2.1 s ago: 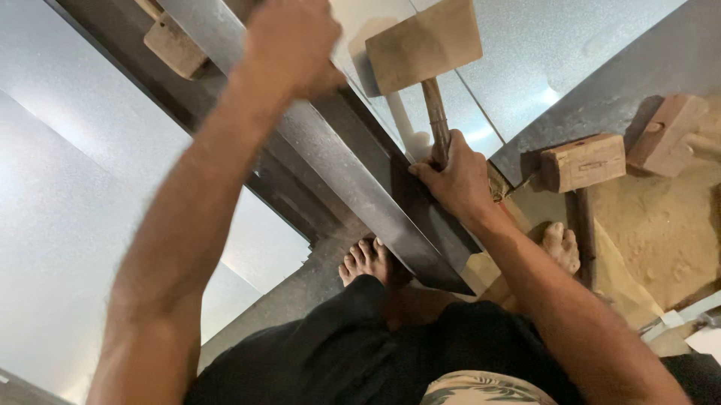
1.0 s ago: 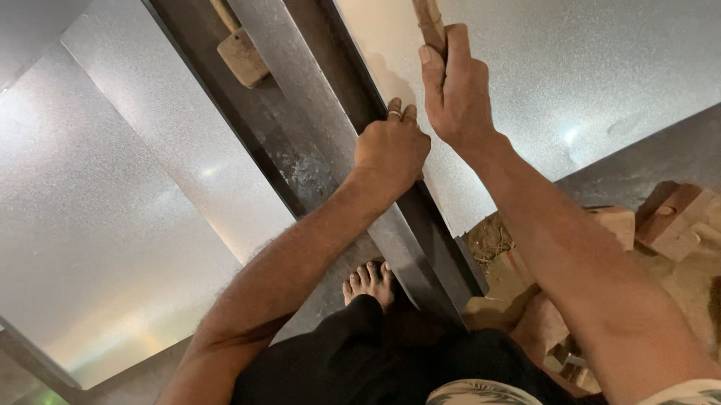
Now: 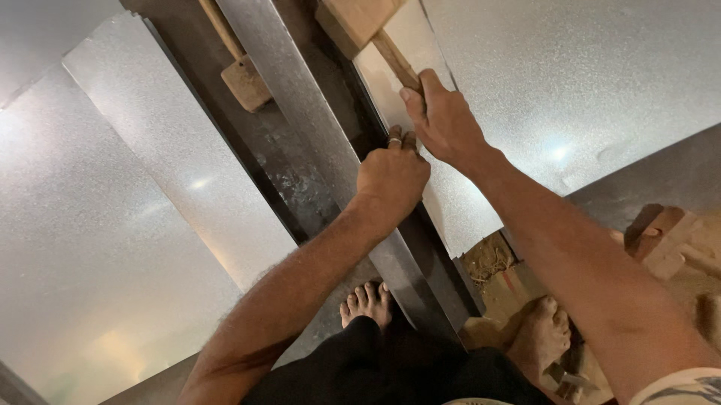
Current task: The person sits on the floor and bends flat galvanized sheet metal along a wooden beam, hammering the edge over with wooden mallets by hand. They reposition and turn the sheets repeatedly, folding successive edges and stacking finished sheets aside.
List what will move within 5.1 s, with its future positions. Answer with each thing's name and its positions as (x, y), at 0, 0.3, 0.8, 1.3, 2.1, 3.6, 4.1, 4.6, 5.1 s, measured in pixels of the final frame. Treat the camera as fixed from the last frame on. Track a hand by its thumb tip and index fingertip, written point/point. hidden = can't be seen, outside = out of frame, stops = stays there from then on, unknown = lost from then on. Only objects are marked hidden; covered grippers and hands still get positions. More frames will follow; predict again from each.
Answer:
pale wooden mallet: (365, 20) (405, 54) (558, 188) (651, 61) (689, 156) stops
creased galvanized metal sheet: (552, 84) (560, 94) (566, 76) outside stops
creased galvanized metal sheet: (113, 225) (113, 225) (113, 225) (113, 225) (113, 225) (225, 329) (215, 327) (201, 333) (215, 331)
left hand: (408, 178)/(406, 163) (408, 171)/(407, 158) (430, 174)/(420, 143) (434, 161)/(430, 151) (238, 306)/(240, 292) (348, 322)/(359, 327) (189, 335)/(165, 344) (199, 331)/(169, 338) (194, 328)/(152, 339)
right hand: (412, 83)/(420, 90) (438, 133)/(448, 144) (482, 230)/(488, 231) (554, 119)/(563, 125) (343, 262)/(335, 256) (445, 253)/(446, 239) (466, 281)/(472, 259) (448, 268)/(461, 249) (486, 235)/(484, 234)

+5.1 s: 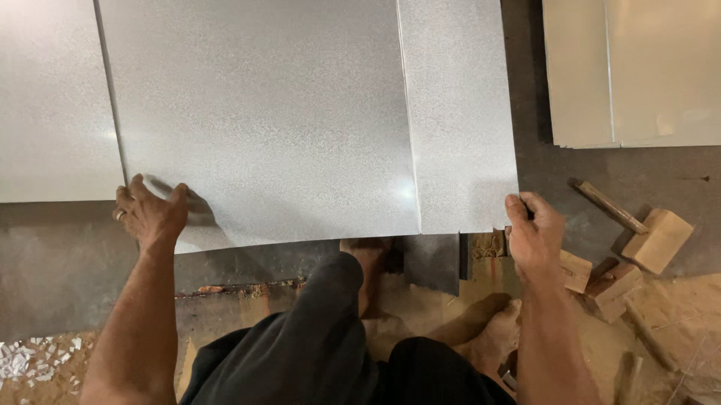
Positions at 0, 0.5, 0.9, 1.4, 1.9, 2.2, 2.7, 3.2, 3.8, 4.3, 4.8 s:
pinkish wooden mallet with dark handle: (572, 273) (572, 273) (572, 273) (572, 273) (572, 273) (572, 273) (572, 273) (572, 273) (554, 280) (559, 228) (532, 219)
creased galvanized metal sheet: (310, 118) (379, 119) (336, 112) (282, 123) (280, 118) (282, 123) (279, 123) (264, 107) (267, 137) (257, 91) (288, 135)
left hand: (184, 193)/(136, 181) (170, 185)/(143, 185) (145, 174)/(145, 184) (117, 182)/(111, 173) (120, 177)/(118, 178) (136, 177)/(121, 167) (154, 177)/(118, 167) (267, 124)/(254, 94) (427, 154)/(446, 129) (436, 157)/(447, 143) (446, 159)/(451, 149)
right hand: (510, 198)/(506, 200) (563, 200)/(549, 208) (535, 204)/(543, 200) (505, 218)/(509, 194) (504, 223)/(505, 200) (502, 221)/(504, 204) (499, 217)/(501, 206) (453, 224)/(455, 219) (534, 314)/(553, 315) (518, 302)/(510, 310) (508, 314)/(511, 327)

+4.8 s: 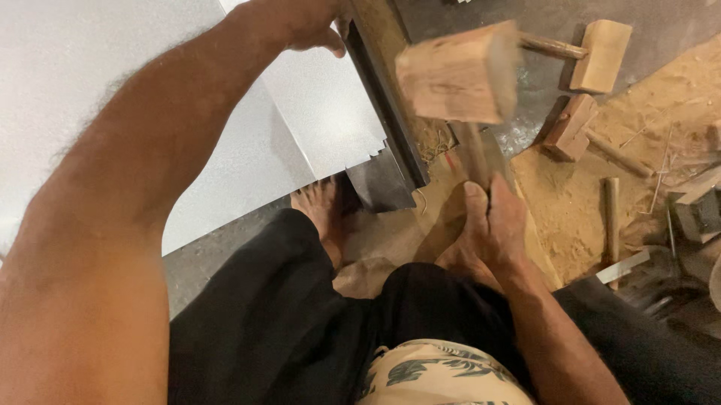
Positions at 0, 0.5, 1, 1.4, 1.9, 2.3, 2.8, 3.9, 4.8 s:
pinkish wooden mallet with dark handle: (460, 83) (631, 85) (473, 35) (543, 0) (505, 17) outside outside outside outside
creased galvanized metal sheet: (197, 113) (163, 90) (147, 62) (122, 47) (120, 70) (110, 76) (101, 78) (104, 76) (79, 67)
left hand: (343, 57)/(345, 43) (341, 54)/(346, 39) (336, 56)/(337, 39) (339, 59)/(337, 42) outside outside outside outside outside
right hand: (470, 193)/(479, 203) (502, 169)/(483, 174) (473, 136)/(462, 159) (492, 115)/(480, 141) (413, 120)/(415, 118) outside outside outside outside/(421, 18)

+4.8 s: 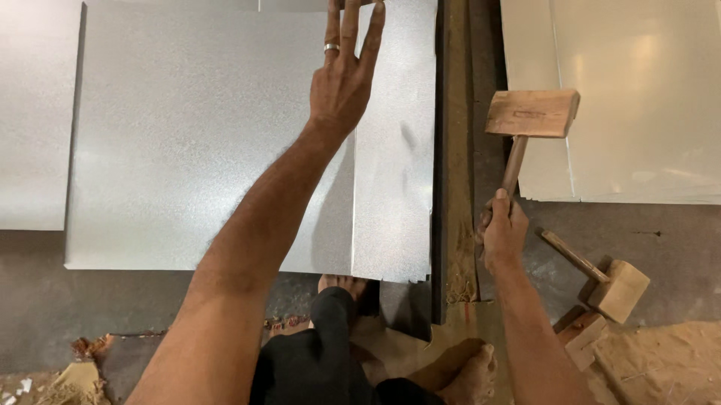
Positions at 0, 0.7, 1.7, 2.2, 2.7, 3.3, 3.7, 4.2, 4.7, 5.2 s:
pinkish wooden mallet with dark handle: (531, 119) (466, 67) (475, 188) (489, 125) (514, 107) (532, 145) (463, 175) (648, 219) (496, 108) (625, 84)
creased galvanized metal sheet: (248, 135) (262, 138) (284, 157) (261, 135) (255, 132) (254, 143) (269, 145) (272, 153) (258, 141) (257, 135)
left hand: (333, 59)/(376, 10) (414, 189)/(418, 118) (395, 295)/(426, 237) (414, 206)/(412, 130) (416, 204)/(417, 127) (415, 199)/(415, 126) (409, 200)/(412, 127) (408, 201)/(411, 128) stops
right hand: (499, 191)/(488, 208) (474, 134)/(482, 153) (424, 266)/(446, 269) (482, 209)/(481, 226) (499, 164)/(495, 163) (501, 221)/(497, 222) (481, 264)/(492, 272) (520, 280)/(502, 288) (487, 191)/(480, 206) (518, 130)/(514, 138)

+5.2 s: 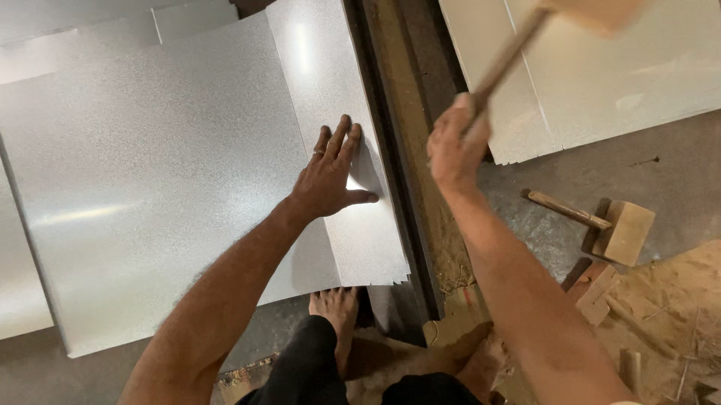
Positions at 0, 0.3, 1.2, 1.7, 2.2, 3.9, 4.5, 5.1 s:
pinkish wooden mallet with dark handle: (569, 11) (560, 65) (505, 269) (488, 258) (543, 262) (436, 191) (443, 97) outside
creased galvanized metal sheet: (191, 180) (200, 179) (215, 260) (214, 243) (221, 249) (206, 212) (193, 169) (191, 168)
left hand: (376, 204)/(354, 125) (364, 200)/(350, 131) (387, 261)/(401, 269) (394, 250)/(395, 259) (397, 250)/(399, 260) outside outside outside
right hand: (464, 97)/(465, 104) (486, 168)/(477, 185) (500, 345)/(499, 355) (487, 333)/(488, 333) (470, 323)/(483, 318) (445, 257)/(453, 271) (451, 165)/(452, 189) (395, 25)/(400, 55)

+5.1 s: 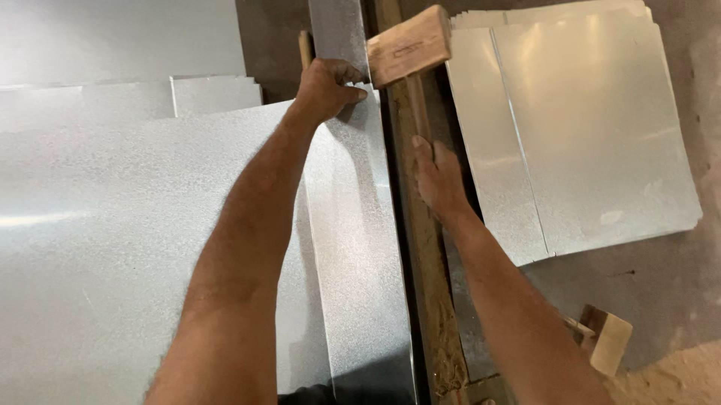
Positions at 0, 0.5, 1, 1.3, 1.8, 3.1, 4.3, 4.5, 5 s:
pinkish wooden mallet with dark handle: (410, 54) (448, 82) (618, 78) (540, 80) (417, 109) (523, 240) (544, 229) (445, 226) (570, 342)
creased galvanized metal sheet: (186, 253) (196, 266) (195, 260) (191, 262) (193, 262) (199, 278) (192, 281) (200, 287) (199, 281)
left hand: (369, 93)/(363, 77) (371, 91)/(365, 75) (369, 92)/(363, 79) (365, 92)/(361, 78) (359, 100)/(358, 74) (377, 295)/(366, 230) (386, 306)/(369, 231) stops
right hand: (419, 142)/(420, 166) (460, 178)/(458, 193) (504, 166)/(479, 186) (481, 154)/(458, 174) (436, 184)/(426, 202) (498, 357)/(484, 350) (491, 324)/(483, 310) (458, 327)/(464, 331) (485, 398)/(487, 391)

